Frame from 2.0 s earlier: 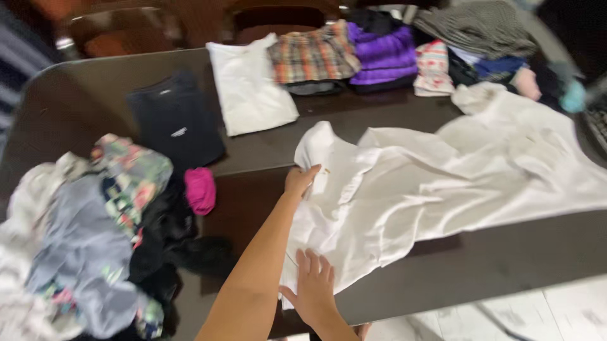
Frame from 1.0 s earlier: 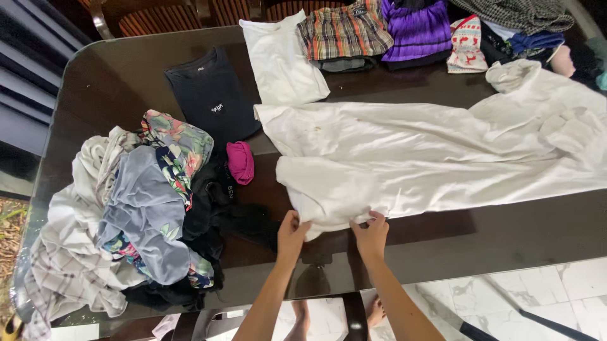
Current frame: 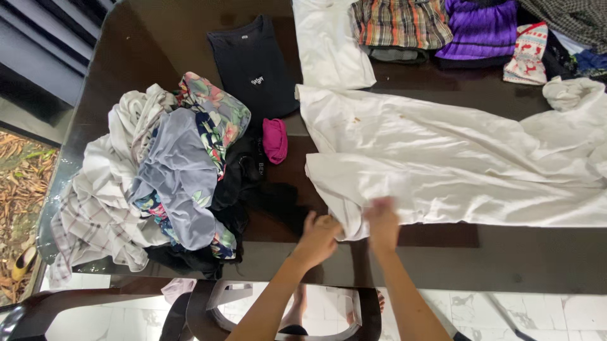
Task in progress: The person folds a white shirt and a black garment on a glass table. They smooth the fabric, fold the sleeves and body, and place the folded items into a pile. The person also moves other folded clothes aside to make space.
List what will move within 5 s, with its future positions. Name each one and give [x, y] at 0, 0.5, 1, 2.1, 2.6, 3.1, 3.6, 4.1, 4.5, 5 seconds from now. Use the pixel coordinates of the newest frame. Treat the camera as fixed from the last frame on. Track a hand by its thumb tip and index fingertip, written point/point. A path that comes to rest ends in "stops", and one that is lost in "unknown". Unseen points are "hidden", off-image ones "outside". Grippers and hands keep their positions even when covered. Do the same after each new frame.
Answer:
long white shirt: [460, 168] [454, 170] [467, 174] [480, 183] [500, 184] [491, 174] [491, 181] [516, 178] [531, 176] [518, 183]
left hand: [331, 243]/[340, 230] [322, 246]/[331, 230] [350, 236]/[369, 215] [318, 244]/[314, 239] [375, 245]/[364, 220] [437, 233]/[439, 221] [550, 209]/[540, 208] outside/[591, 182] outside [440, 212]/[428, 196]
right hand: [372, 207]/[376, 205] [406, 223]/[406, 215] [404, 238]/[410, 236] [404, 242]/[405, 219] [432, 240]/[445, 218] [499, 247]/[522, 225] outside outside outside outside

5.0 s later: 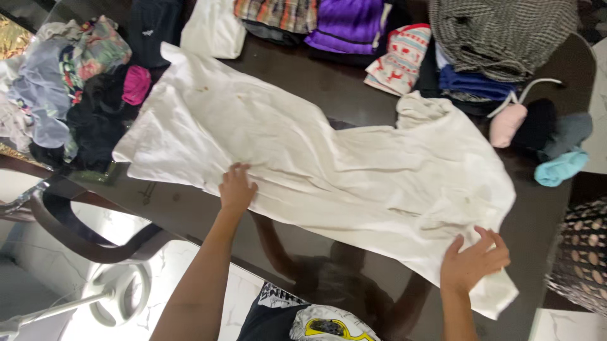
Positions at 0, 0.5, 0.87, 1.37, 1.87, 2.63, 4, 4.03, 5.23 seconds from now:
long white shirt: [318, 180] [322, 172] [313, 166] [313, 162] [302, 166] [299, 170] [317, 179] [320, 180] [301, 169]
left hand: [251, 186]/[248, 170] [235, 163]/[240, 152] [189, 177]/[196, 171] [153, 153]/[128, 152] [141, 143]/[133, 130] [228, 173]/[235, 160] [404, 239]/[409, 213] [414, 246]/[417, 213] [231, 201]/[222, 181]
right hand: [456, 241]/[476, 233] [282, 195]/[284, 165] [316, 227]/[324, 219] [340, 223]/[356, 203] [326, 217]/[349, 206] [289, 197]/[297, 178] [465, 242]/[480, 235] [462, 239]/[479, 232] [306, 204]/[297, 200]

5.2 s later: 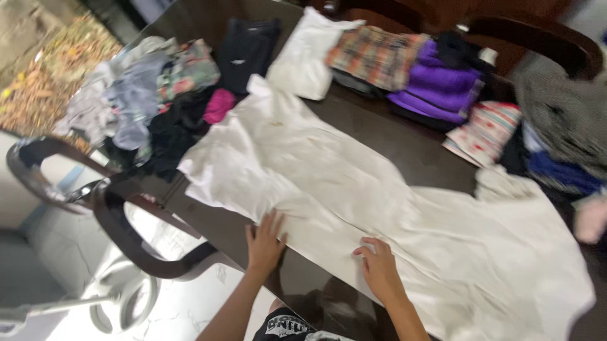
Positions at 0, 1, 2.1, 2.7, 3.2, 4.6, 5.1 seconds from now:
long white shirt: [365, 223] [331, 175] [362, 195] [373, 219] [376, 226] [390, 254] [389, 254]
left hand: [286, 237]/[282, 214] [186, 162]/[187, 155] [297, 122]/[313, 108] [388, 184]/[400, 173] [456, 212]/[460, 191] [487, 290]/[498, 274] [486, 294]/[491, 283]
right hand: [367, 262]/[357, 254] [255, 153]/[265, 137] [361, 166]/[365, 143] [470, 220]/[475, 204] [595, 264]/[601, 250] [539, 324]/[554, 334] [530, 337]/[553, 335]

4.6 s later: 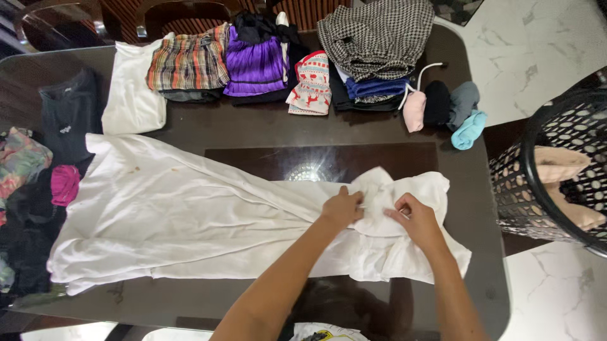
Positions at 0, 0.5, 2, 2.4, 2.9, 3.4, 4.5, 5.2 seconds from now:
long white shirt: [270, 227] [272, 227] [271, 229] [269, 227] [238, 219] [221, 202] [227, 217] [236, 224]
left hand: [356, 208]/[359, 191] [355, 212]/[356, 201] [361, 215]/[360, 203] [325, 220]/[328, 200] [209, 220]/[194, 197] [137, 182]/[136, 175] [38, 259]/[19, 272] [96, 189]/[89, 187]
right hand: [390, 213]/[403, 213] [395, 225]/[410, 213] [407, 240]/[415, 237] [412, 230]/[417, 211] [254, 201]/[243, 193] [178, 162]/[172, 158] [158, 253]/[146, 251] [164, 244]/[158, 211]

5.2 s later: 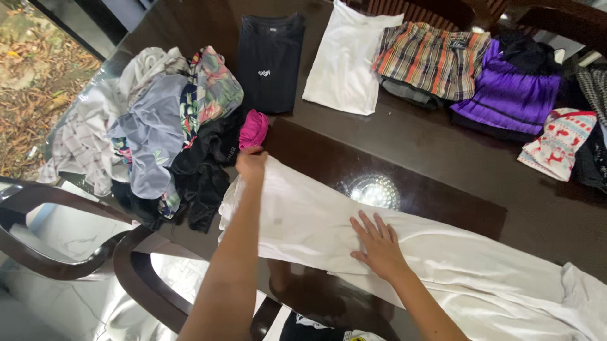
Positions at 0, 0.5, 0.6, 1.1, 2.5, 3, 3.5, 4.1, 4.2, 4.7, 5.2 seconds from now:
long white shirt: [436, 270] [423, 251] [421, 253] [437, 267] [457, 275] [454, 281] [460, 293] [461, 277] [461, 276] [455, 282] [467, 284]
left hand: [270, 156]/[264, 151] [290, 228]/[294, 224] [283, 232]/[286, 213] [258, 177]/[258, 163] [307, 176]/[301, 164] [392, 258]/[394, 249] [400, 250]/[400, 236] [407, 242]/[411, 236] [405, 245]/[409, 239] [384, 259]/[382, 251] [360, 247]/[357, 233]
right hand: [351, 255]/[352, 217] [317, 235]/[316, 234] [329, 211]/[330, 214] [345, 235]/[348, 212] [406, 275]/[422, 249] [503, 310]/[511, 297] [552, 305]/[551, 303] [481, 266]/[479, 255] [475, 259]/[475, 249] [543, 322]/[574, 319] [420, 275]/[422, 256]

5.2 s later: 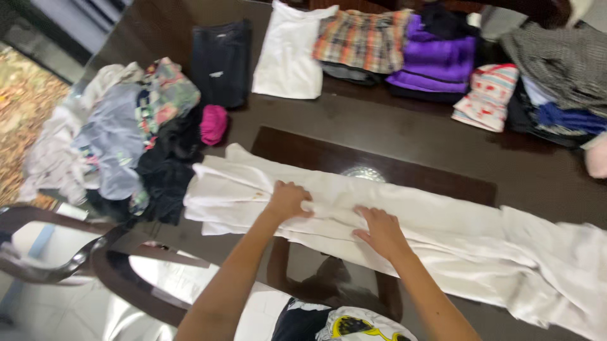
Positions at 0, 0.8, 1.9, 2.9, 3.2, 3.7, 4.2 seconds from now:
long white shirt: [403, 232] [385, 217] [398, 230] [431, 239] [438, 241] [412, 237] [432, 240]
left hand: [308, 214]/[305, 202] [220, 149]/[231, 152] [327, 222]/[337, 203] [548, 263]/[541, 240] [535, 284]/[554, 267] [501, 304]/[527, 280] [367, 241]/[350, 222]
right hand: [361, 230]/[363, 214] [368, 203]/[376, 209] [468, 263]/[479, 243] outside outside outside [445, 250]/[443, 233]

